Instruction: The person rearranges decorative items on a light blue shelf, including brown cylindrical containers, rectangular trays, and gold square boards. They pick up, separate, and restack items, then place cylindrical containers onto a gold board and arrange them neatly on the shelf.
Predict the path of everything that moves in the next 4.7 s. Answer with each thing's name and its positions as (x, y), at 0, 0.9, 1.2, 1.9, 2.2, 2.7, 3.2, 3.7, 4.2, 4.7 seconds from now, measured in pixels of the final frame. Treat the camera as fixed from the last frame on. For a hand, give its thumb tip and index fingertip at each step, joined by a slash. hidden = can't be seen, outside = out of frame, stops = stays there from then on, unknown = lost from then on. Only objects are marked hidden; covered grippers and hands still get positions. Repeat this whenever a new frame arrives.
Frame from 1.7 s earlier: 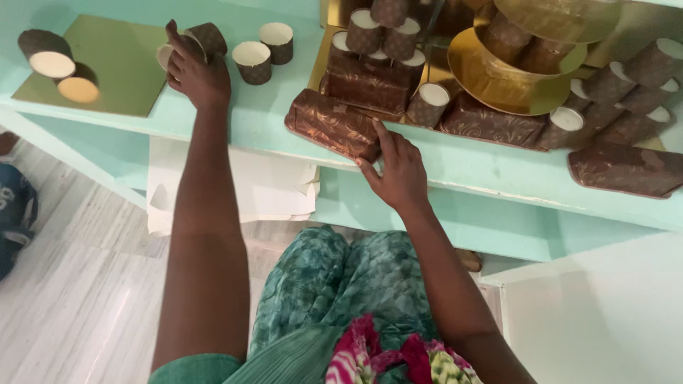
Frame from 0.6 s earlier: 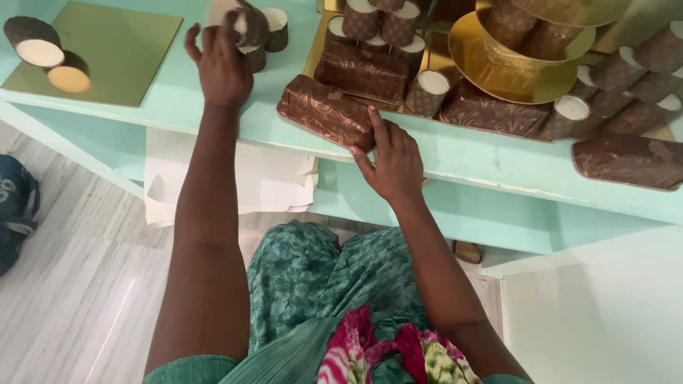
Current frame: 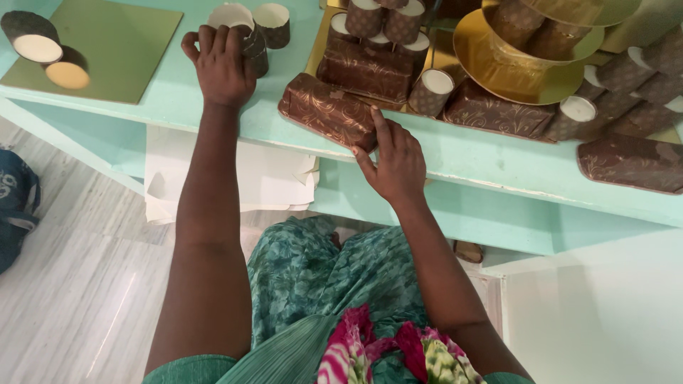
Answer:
stack of brown paper cups: (237, 29) outside outside outside (299, 15) stops
brown paper cup: (255, 61) (248, 19) hidden hidden hidden hidden hidden hidden hidden hidden
brown paper cup: (32, 36) (32, 36) (32, 36) (32, 36) (32, 36) (32, 36) (32, 36) (32, 36) (185, 19) (190, 37)
square gold board: (96, 50) (96, 50) (96, 50) (96, 50) (96, 50) (124, 51) (190, 57) (213, 56) stops
left hand: (245, 55)/(242, 31) (248, 35)/(238, 21) (274, 18)/outside (273, 34)/outside (195, 17)/outside (211, 43)/(182, 38) (266, 55)/(243, 12) (178, 38)/outside (203, 50)/(166, 5) (205, 58)/(183, 27)

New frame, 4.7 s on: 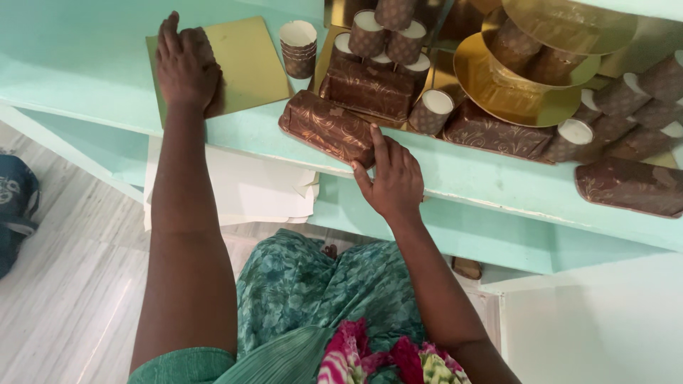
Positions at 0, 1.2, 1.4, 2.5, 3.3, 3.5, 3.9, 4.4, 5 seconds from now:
stack of brown paper cups: (299, 48) (299, 48) (299, 48) (309, 51) (333, 104) (353, 106) (348, 121) (298, 130) (303, 145)
brown paper cup: (196, 47) (304, 16) (307, 16) hidden hidden hidden hidden hidden hidden
brown patterned loaf tray: (329, 128) (329, 128) (329, 128) (329, 128) (329, 128) (329, 128) (335, 130) (370, 214) (377, 196)
left hand: (211, 66)/(189, 35) (314, 30)/outside (315, 30)/outside (283, 51)/(270, 42) (287, 58)/(267, 42) (289, 56)/(273, 47) (288, 65)/(267, 45) (294, 67)/(271, 50) (287, 69)/(262, 54)
right hand: (355, 161)/(376, 125) (353, 158)/(374, 123) (353, 159)/(374, 124) (354, 159)/(377, 123) (355, 161)/(377, 125) (356, 161)/(377, 127) (358, 163)/(380, 127) (397, 241)/(418, 217) (385, 214)/(406, 192)

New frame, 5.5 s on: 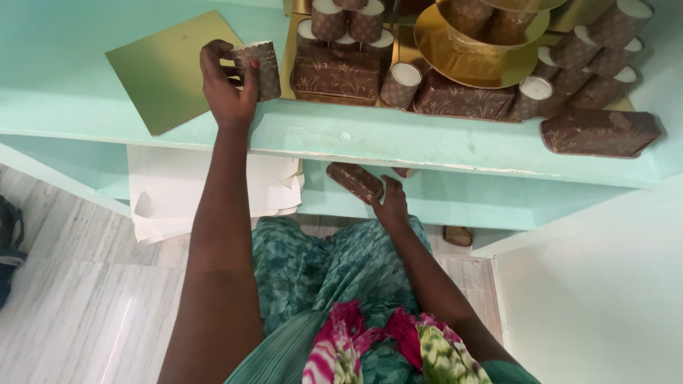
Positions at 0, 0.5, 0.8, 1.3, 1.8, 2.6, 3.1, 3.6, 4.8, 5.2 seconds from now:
stack of brown paper cups: (258, 70) (300, 91) (306, 91) (303, 92) (294, 97) (321, 71) (327, 69) (324, 70) (322, 68) (250, 65)
square gold board: (176, 70) (176, 70) (192, 65) (204, 71) (216, 80) (237, 80) (216, 88) (199, 83) (245, 83) (246, 92)
left hand: (254, 59)/(229, 49) (291, 88)/(271, 64) (254, 65)/(227, 42) (266, 91)/(250, 86) (264, 97)/(252, 88) (265, 94)/(264, 85) (196, 107)/(155, 101) (179, 121)/(136, 112) (200, 59)/(191, 51) (197, 57)/(194, 53)
right hand: (370, 195)/(383, 175) (338, 134)/(345, 109) (298, 125)/(319, 59) (299, 122)/(324, 58) (296, 131)/(319, 69) (315, 94)/(335, 59) (317, 91)/(337, 62) (313, 91)/(336, 59) (315, 92)/(339, 56) (255, 79)/(260, 25)

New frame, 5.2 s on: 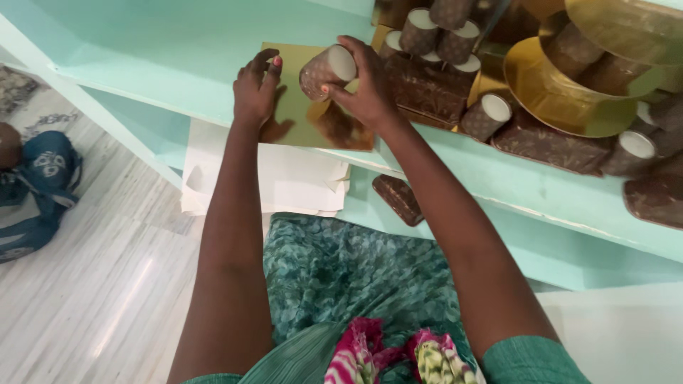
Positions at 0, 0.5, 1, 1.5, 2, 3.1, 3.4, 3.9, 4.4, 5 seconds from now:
stack of brown paper cups: (326, 73) (312, 70) (311, 72) (313, 81) (318, 97) (373, 179) (433, 163) (453, 155) (448, 157) (454, 154)
square gold board: (315, 98) (309, 99) (314, 103) (315, 103) (318, 118) (364, 187) (417, 184) (434, 181) (428, 188) (431, 181)
brown patterned loaf tray: (425, 94) (425, 94) (425, 94) (425, 94) (425, 94) (425, 94) (425, 94) (425, 94) (461, 94) (438, 61)
square gold board: (423, 80) (423, 80) (423, 80) (423, 80) (423, 80) (423, 80) (423, 80) (423, 80) (424, 67) (435, 72)
left hand: (278, 58)/(275, 53) (300, 108)/(290, 69) (301, 109)/(290, 72) (308, 118)/(294, 80) (308, 131)/(284, 89) (286, 209)/(287, 190) (352, 208)/(344, 184) (349, 137)/(342, 118) (426, 119)/(430, 65) (401, 94)/(392, 47)
right hand: (326, 87)/(344, 37) (308, 81)/(311, 46) (303, 85)/(311, 43) (309, 109)/(325, 38) (316, 120)/(326, 68) (367, 206)/(380, 150) (424, 190)/(439, 141) (446, 178)/(461, 135) (440, 177)/(458, 137) (446, 174)/(463, 131)

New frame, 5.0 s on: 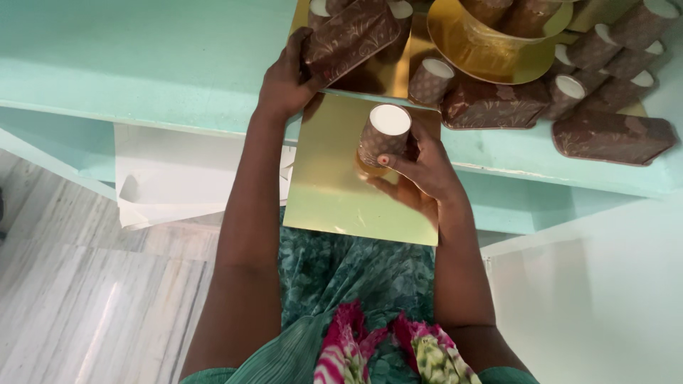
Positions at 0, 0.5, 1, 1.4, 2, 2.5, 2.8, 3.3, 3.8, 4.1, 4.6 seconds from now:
stack of brown paper cups: (384, 137) (393, 131) (369, 107) (367, 94) (370, 93) (369, 104) (368, 108) (375, 104) (369, 99) (370, 97) (362, 78)
square gold board: (366, 167) (371, 162) (353, 142) (353, 133) (349, 130) (361, 129) (351, 137) (350, 135) (348, 131) (349, 130) (348, 112)
brown patterned loaf tray: (350, 38) (272, 34) (234, 25) (241, 31) (241, 42) (188, 35) stops
square gold board: (350, 51) (283, 40) (240, 35) (238, 35) (241, 32) (241, 35) (241, 35) (241, 35) (241, 35) (213, 33) (204, 20)
pyramid of brown paper cups: (357, 11) (281, 9) (229, 4) (219, 4) (218, 2) outside outside outside outside outside outside
brown paper cup: (431, 81) (431, 81) (431, 81) (431, 81) (431, 81) (431, 81) (431, 48) (346, 18) (295, 25) (272, 25) (259, 30)
left hand: (324, 78)/(304, 27) (259, 74)/(220, 28) (238, 66)/(183, 29) (247, 75)/(184, 36) (226, 59)/(185, 22) (388, 63)/outside (410, 76)/(422, 24) (343, 33)/(331, 5) (302, 66)/(299, 49) (282, 70)/(278, 55) (264, 42)/(258, 40)
right hand: (378, 160)/(390, 110) (383, 157)/(392, 110) (359, 128)/(369, 89) (357, 118)/(365, 80) (356, 113)/(363, 77) (360, 130)/(358, 88) (351, 140)/(355, 87) (354, 133)/(355, 87) (357, 128)/(358, 85) (357, 128)/(360, 83) (351, 104)/(362, 62)

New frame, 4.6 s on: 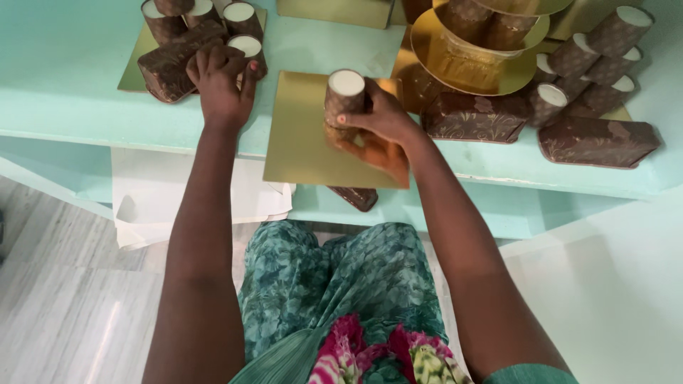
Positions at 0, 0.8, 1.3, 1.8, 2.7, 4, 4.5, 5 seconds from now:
stack of brown paper cups: (345, 98) (317, 76) (309, 76) (309, 76) (309, 76) (309, 76) (311, 73) (315, 66)
square gold board: (337, 129) (326, 89) (322, 90) (326, 91) (314, 91) stops
brown paper cup: (246, 57) (246, 53) (246, 53) (246, 53) (246, 53) (250, 52) (241, 58) (274, 73)
left hand: (254, 66)/(249, 64) (280, 96)/(270, 89) (270, 94)/(261, 91) (273, 97)/(270, 87) (258, 93)/(251, 76) (254, 86)/(217, 38) (251, 84)/(218, 44) (267, 95)/(259, 52)
right hand: (339, 122)/(349, 81) (315, 101)/(321, 58) (342, 61)/(350, 69) (360, 57)/(374, 54) (338, 87)/(353, 70) (312, 92)/(327, 37) (325, 111)/(327, 76) (316, 91)/(324, 45)

